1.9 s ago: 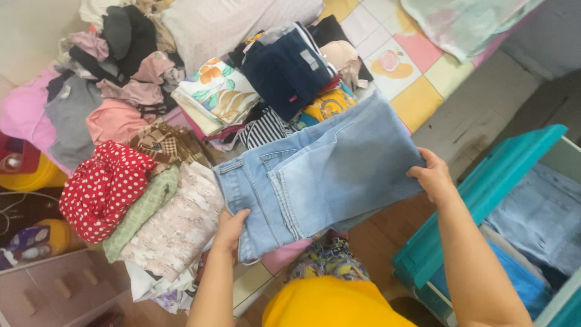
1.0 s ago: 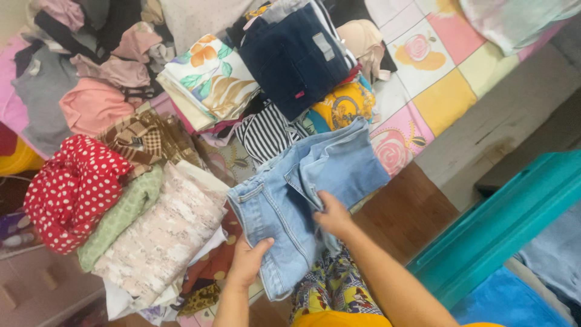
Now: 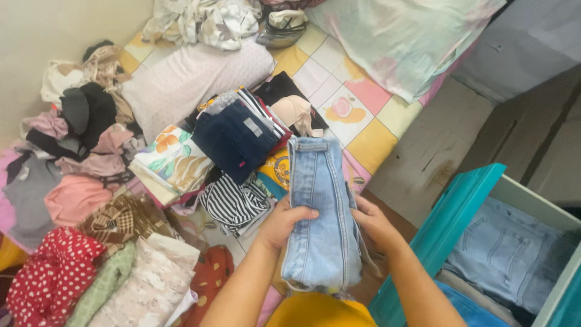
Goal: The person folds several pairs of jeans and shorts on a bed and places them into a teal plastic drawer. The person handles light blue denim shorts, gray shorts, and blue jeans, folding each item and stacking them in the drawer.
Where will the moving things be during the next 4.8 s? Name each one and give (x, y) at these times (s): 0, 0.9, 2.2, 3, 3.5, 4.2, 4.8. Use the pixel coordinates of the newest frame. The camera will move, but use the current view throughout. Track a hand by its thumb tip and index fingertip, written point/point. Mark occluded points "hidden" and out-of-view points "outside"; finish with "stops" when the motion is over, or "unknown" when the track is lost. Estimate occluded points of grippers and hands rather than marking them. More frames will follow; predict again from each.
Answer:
light blue jeans: (320, 214) (326, 78) (327, 90) (303, 68) (289, 78) (285, 80) (289, 77)
left hand: (313, 213)/(320, 188) (215, 33)/(199, 15) (272, 97)/(272, 96) (363, 130)/(357, 125) (326, 115)/(322, 119) (311, 108)/(308, 112) (303, 99)/(292, 83)
right hand: (346, 211)/(337, 197) (456, 123)/(457, 119) (440, 142)/(442, 138) (352, 85)/(360, 75) (366, 93)/(367, 84) (360, 94)/(362, 93) (366, 96)/(374, 92)

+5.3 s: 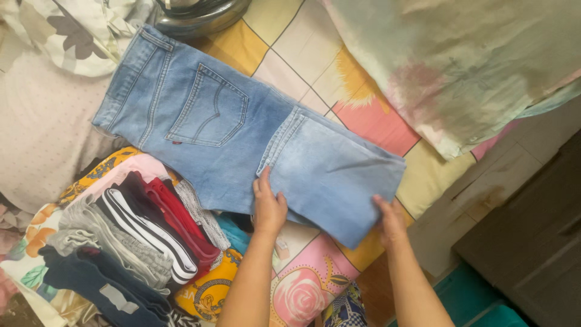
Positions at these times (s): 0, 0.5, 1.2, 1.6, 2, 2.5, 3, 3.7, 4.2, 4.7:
light blue jeans: (254, 141) (343, 181) (301, 139) (304, 140) (307, 149) (384, 248) outside outside outside outside
left hand: (280, 195)/(265, 166) (371, 173)/(367, 142) (325, 225)/(323, 212) (308, 203)/(311, 198) (302, 205)/(313, 197) (325, 250)/(338, 228) outside outside outside outside
right hand: (374, 199)/(376, 195) (479, 253)/(486, 232) (291, 128)/(323, 86) (381, 151)/(386, 144) (366, 128)/(372, 116) outside outside outside outside outside

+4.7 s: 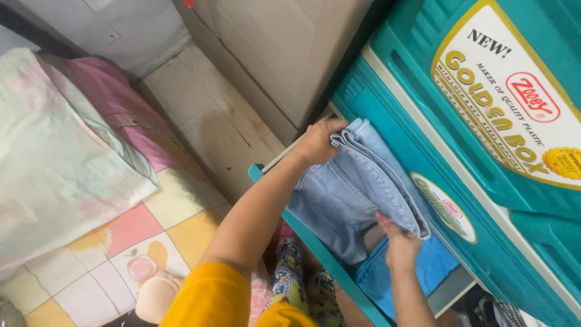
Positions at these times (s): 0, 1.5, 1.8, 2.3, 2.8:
light blue jeans: (354, 191) (333, 198) (333, 197) (341, 207) (332, 187)
left hand: (338, 146)/(352, 129) (359, 157)/(352, 144) (356, 160)/(358, 143) (357, 156)/(358, 146) (298, 199)/(288, 189)
right hand: (390, 221)/(392, 213) (397, 188)/(393, 191) (365, 199)/(389, 189) (379, 180)/(389, 177) (364, 193)/(384, 180)

